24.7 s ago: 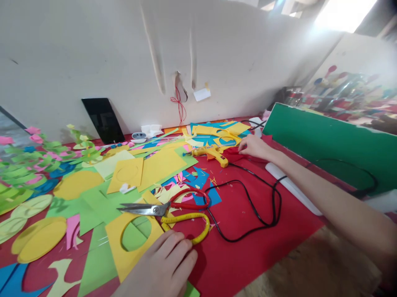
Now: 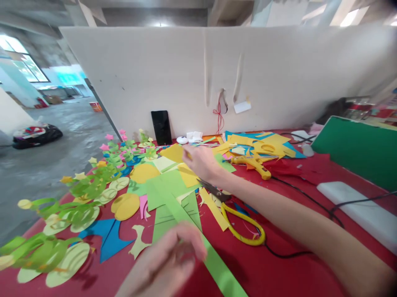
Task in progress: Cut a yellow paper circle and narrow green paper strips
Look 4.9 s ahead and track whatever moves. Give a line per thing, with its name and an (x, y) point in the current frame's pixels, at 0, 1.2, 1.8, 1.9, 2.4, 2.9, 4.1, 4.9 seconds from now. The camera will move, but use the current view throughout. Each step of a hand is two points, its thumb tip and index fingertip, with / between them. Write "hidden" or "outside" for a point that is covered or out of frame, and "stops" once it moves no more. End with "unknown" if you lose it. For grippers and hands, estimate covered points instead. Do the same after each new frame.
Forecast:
yellow paper with drawn circle: (188, 154) (207, 189) (208, 149) (206, 148) (188, 142) (179, 138) (196, 164) (191, 182)
left hand: (190, 253)/(203, 264) (193, 175)/(205, 178) (196, 152)/(199, 149) (194, 150)/(200, 146) (173, 151)/(179, 145) (168, 155)/(170, 142) (183, 168)/(190, 163) (192, 184)/(194, 179)
right hand: (181, 156)/(182, 157) (230, 172)/(227, 175) (167, 226)/(175, 234) (169, 220)/(175, 235) (184, 190)/(188, 196) (170, 205)/(151, 183) (218, 167)/(210, 164) (247, 220)/(230, 200)

